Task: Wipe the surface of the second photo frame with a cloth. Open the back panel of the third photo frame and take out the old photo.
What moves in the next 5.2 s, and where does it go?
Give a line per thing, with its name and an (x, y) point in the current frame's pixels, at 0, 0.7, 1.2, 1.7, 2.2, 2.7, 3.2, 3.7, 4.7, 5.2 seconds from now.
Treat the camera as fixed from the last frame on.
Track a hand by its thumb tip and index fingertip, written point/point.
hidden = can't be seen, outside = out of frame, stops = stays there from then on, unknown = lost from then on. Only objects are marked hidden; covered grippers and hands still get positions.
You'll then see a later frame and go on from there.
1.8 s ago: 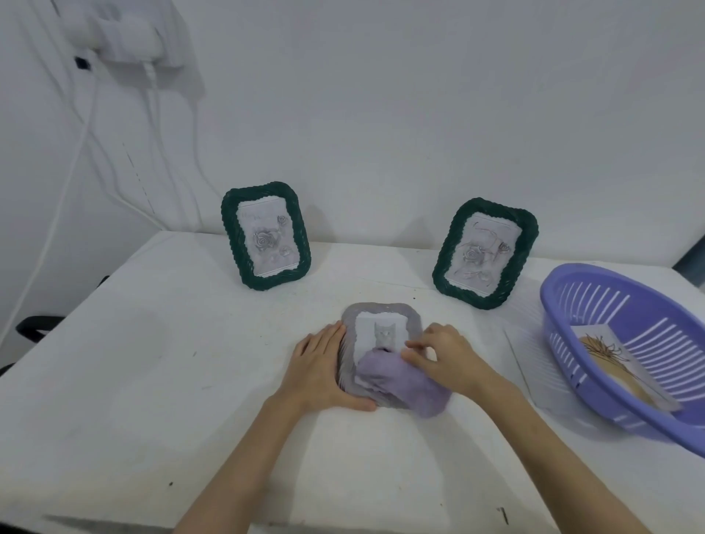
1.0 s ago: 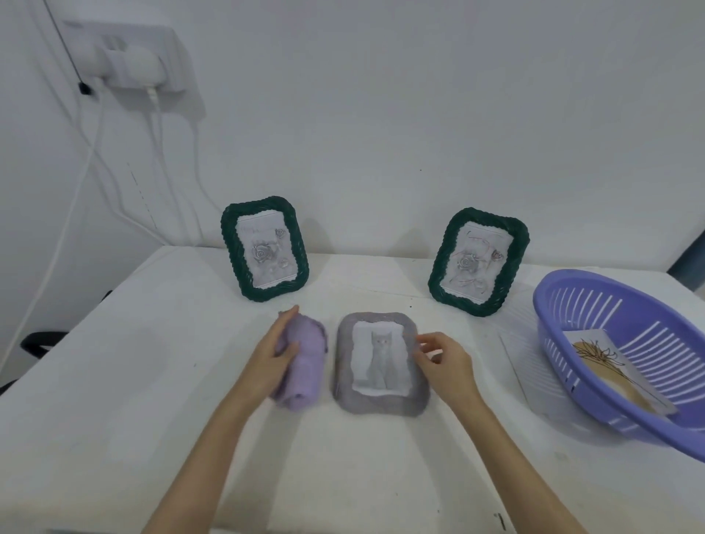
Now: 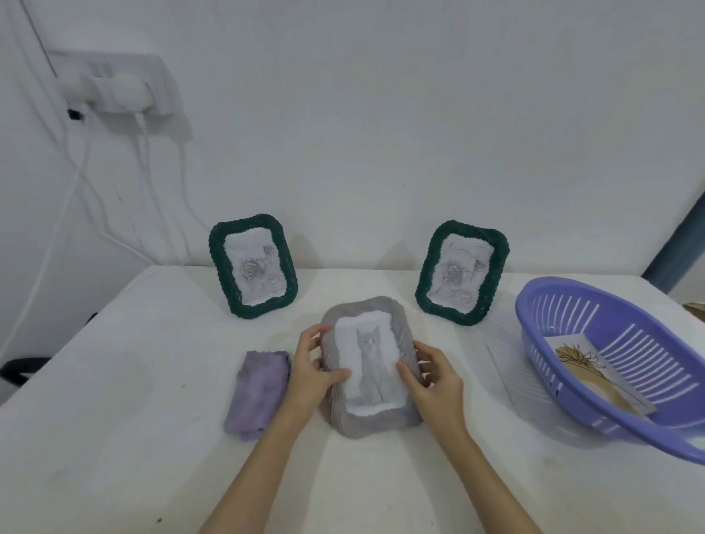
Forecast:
gray photo frame with cat picture: (371, 366) (361, 331) (359, 269) (358, 249) stops
green photo frame: (462, 272) (462, 272) (462, 272) (462, 272) (462, 272) (462, 272) (461, 273) (421, 278) (375, 383) (373, 387)
gray rose sketch photo: (460, 272) (460, 272) (460, 272) (460, 272) (460, 272) (460, 272) (459, 274) (421, 281) hidden hidden
left hand: (351, 376)/(334, 330) (343, 342)/(330, 288) (343, 279)/(332, 224) (343, 257)/(334, 213) (336, 290)/(322, 242) (350, 278)/(347, 244) (430, 296)/(423, 258) (383, 315)/(387, 268) (371, 355)/(343, 313) (358, 358)/(341, 340)
right hand: (399, 366)/(409, 343) (380, 322)/(404, 261) (373, 270)/(387, 225) (371, 250)/(383, 214) (371, 293)/(393, 245) (406, 303)/(422, 262) (477, 304)/(501, 264) (450, 267)/(468, 234) (409, 336)/(404, 321) (398, 346)/(396, 329)

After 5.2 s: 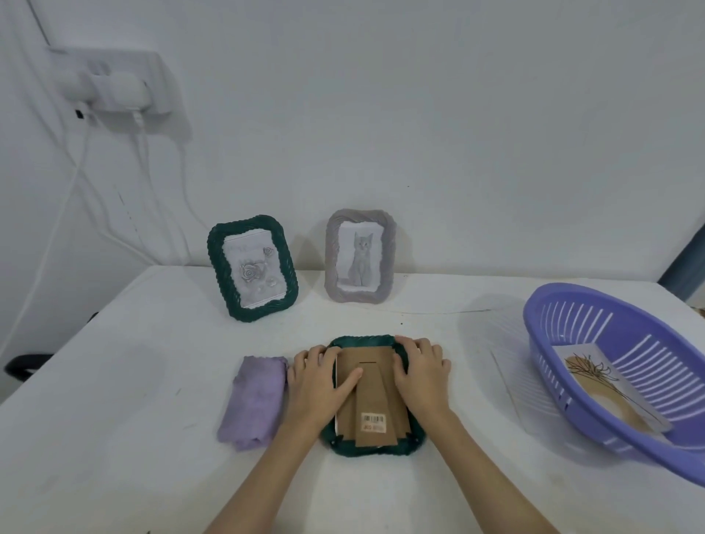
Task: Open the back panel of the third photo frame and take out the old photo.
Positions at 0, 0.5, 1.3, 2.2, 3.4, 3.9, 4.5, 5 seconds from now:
green photo frame: (372, 395) (372, 393) (371, 375) (372, 376) (383, 379) (373, 377) stops
brown cardboard back panel: (371, 395) (371, 393) (371, 374) (371, 375) (338, 366) (294, 373) (288, 378) (288, 378)
gray rose sketch photo: hidden hidden hidden hidden (377, 370) (377, 370) (378, 370) (402, 335)
left hand: (357, 366)/(340, 346) (357, 364)/(342, 337) (364, 437)/(345, 408) (377, 390)/(364, 379) (334, 395)/(319, 339) (289, 394)/(276, 360) (361, 407)/(338, 346) (390, 349)/(380, 310)
right hand: (400, 353)/(398, 335) (400, 357)/(392, 333) (388, 442)/(402, 414) (380, 396)/(385, 384) (404, 373)/(411, 347) (399, 375)/(411, 361) (400, 366)/(407, 369) (433, 331)/(421, 314)

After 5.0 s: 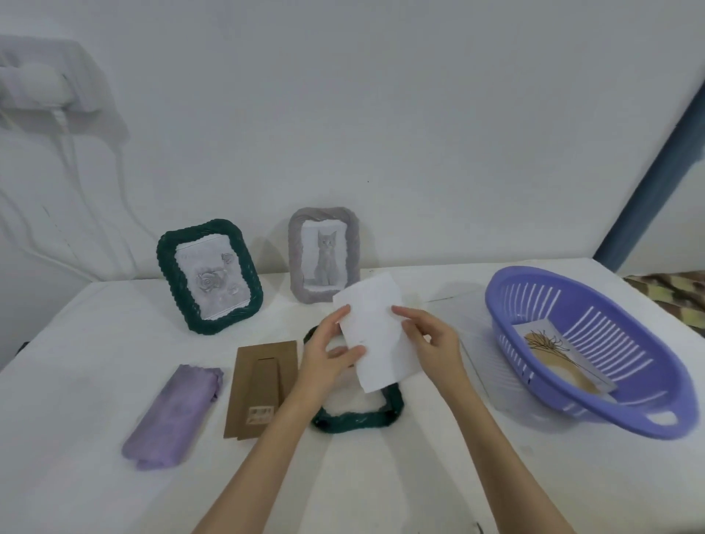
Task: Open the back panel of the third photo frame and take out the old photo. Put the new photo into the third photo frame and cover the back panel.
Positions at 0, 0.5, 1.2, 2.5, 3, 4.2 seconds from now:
gray rose sketch photo: (378, 331) (472, 351) (497, 368) stops
orange flower art photo: (562, 359) (562, 359) (562, 359) (569, 338) (499, 317) (353, 366)
left hand: (366, 347)/(353, 308) (459, 356)/(450, 320) (481, 320)/(474, 308) (524, 335)/(505, 302) (460, 310)/(441, 274) (336, 397)/(324, 348)
right hand: (406, 323)/(394, 308) (526, 351)/(518, 332) (522, 352)/(513, 325) (565, 308)/(566, 313) (512, 305)/(504, 290) (373, 387)/(368, 351)

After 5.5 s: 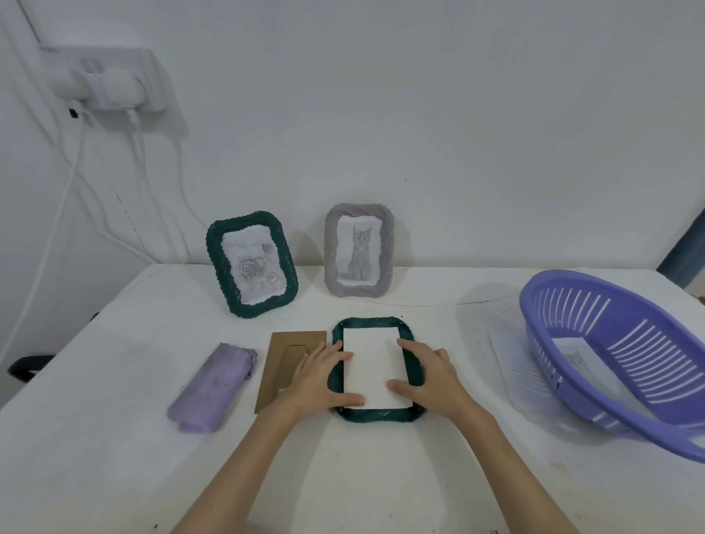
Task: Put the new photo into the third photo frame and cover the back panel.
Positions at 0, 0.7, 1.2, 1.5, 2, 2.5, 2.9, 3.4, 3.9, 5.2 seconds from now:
brown cardboard back panel: (291, 370) (291, 370) (291, 370) (300, 370) (341, 328) (378, 358) (377, 360) (376, 366) stops
left hand: (365, 397)/(352, 348) (365, 397)/(354, 348) (349, 364)/(322, 324) (312, 367)/(281, 355) (353, 329)/(326, 314) (359, 371)/(352, 332) (358, 375)/(351, 334) (359, 381)/(353, 350) (375, 364)/(360, 346) (352, 331)/(345, 321)
right hand: (387, 379)/(398, 337) (385, 378)/(391, 346) (389, 374)/(395, 342) (391, 377)/(397, 348) (384, 343)/(379, 312) (403, 381)/(401, 345) (402, 382)/(400, 347) (401, 383)/(397, 355) (402, 384)/(395, 356) (393, 336)/(389, 321)

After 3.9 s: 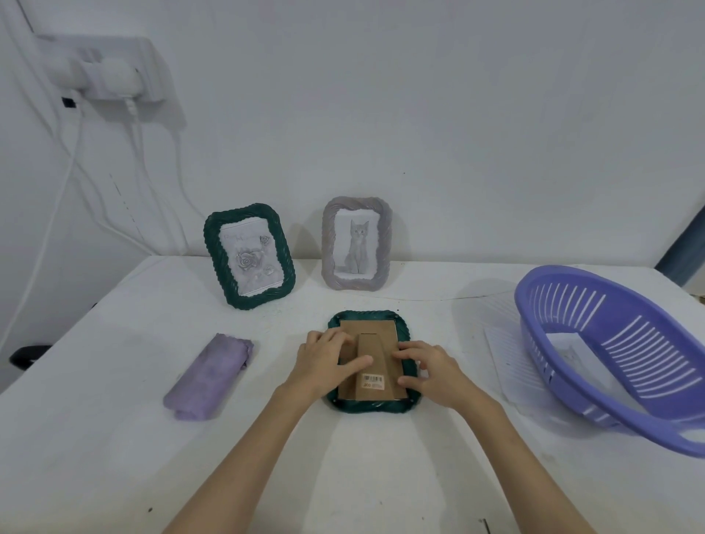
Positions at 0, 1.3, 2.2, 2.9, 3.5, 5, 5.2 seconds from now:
green photo frame: (372, 361) (372, 364) (374, 363) (374, 361) (372, 361) (368, 347) (361, 334)
brown cardboard back panel: (371, 359) (372, 362) (371, 362) (371, 361) (370, 361) (368, 347) (363, 334)
left hand: (369, 356)/(355, 339) (348, 324)/(341, 314) (383, 381)/(374, 340) (381, 377)/(373, 341) (348, 382)/(352, 359) (356, 365)/(337, 323) (350, 348)/(345, 298)
right hand: (396, 376)/(390, 349) (388, 329)/(385, 314) (393, 332)/(395, 317) (400, 400)/(397, 383) (377, 392)/(381, 361) (412, 352)/(422, 331) (407, 308)/(410, 284)

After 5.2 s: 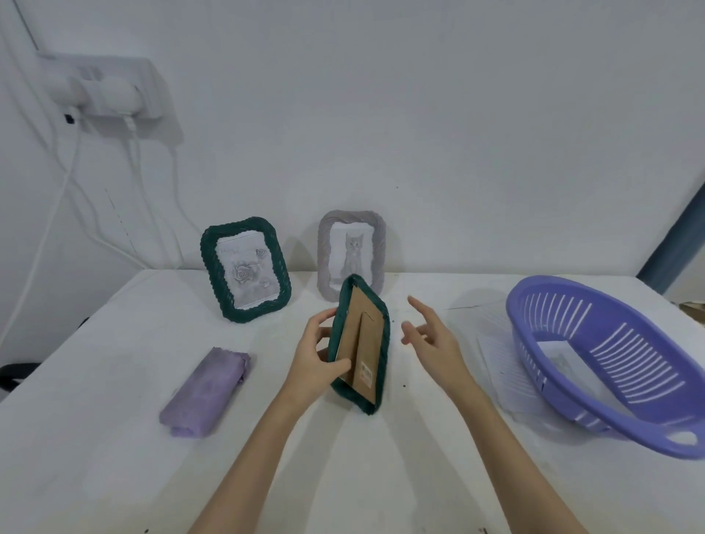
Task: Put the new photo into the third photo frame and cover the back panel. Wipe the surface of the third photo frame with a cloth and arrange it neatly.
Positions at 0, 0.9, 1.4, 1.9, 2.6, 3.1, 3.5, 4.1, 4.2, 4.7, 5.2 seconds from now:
purple cloth: (206, 392) (206, 392) (211, 386) (275, 378) (369, 371) (382, 384) (373, 378) (363, 352) (355, 350) (354, 404) (352, 341)
green photo frame: (359, 345) (367, 373) stops
orange flower art photo: hidden (366, 367) (364, 373) (354, 375) (354, 375) (354, 375) (350, 371) (349, 372) (351, 374) (357, 364) (352, 370)
left hand: (348, 359)/(342, 309) (355, 385)/(337, 339) (234, 372)/(242, 354) (273, 355)/(281, 336) (353, 352)/(355, 328) (345, 358)/(345, 333) (357, 414)/(329, 345) (354, 430)/(327, 343) stops
right hand: (403, 319)/(405, 295) (391, 377)/(386, 334) (388, 378)/(385, 348) (374, 358)/(376, 322) (370, 347)/(368, 317) (388, 360)/(370, 340) (379, 383)/(378, 362) (361, 346)/(368, 327) (355, 347)/(357, 328) (360, 399)/(351, 391) (371, 344)/(360, 330)

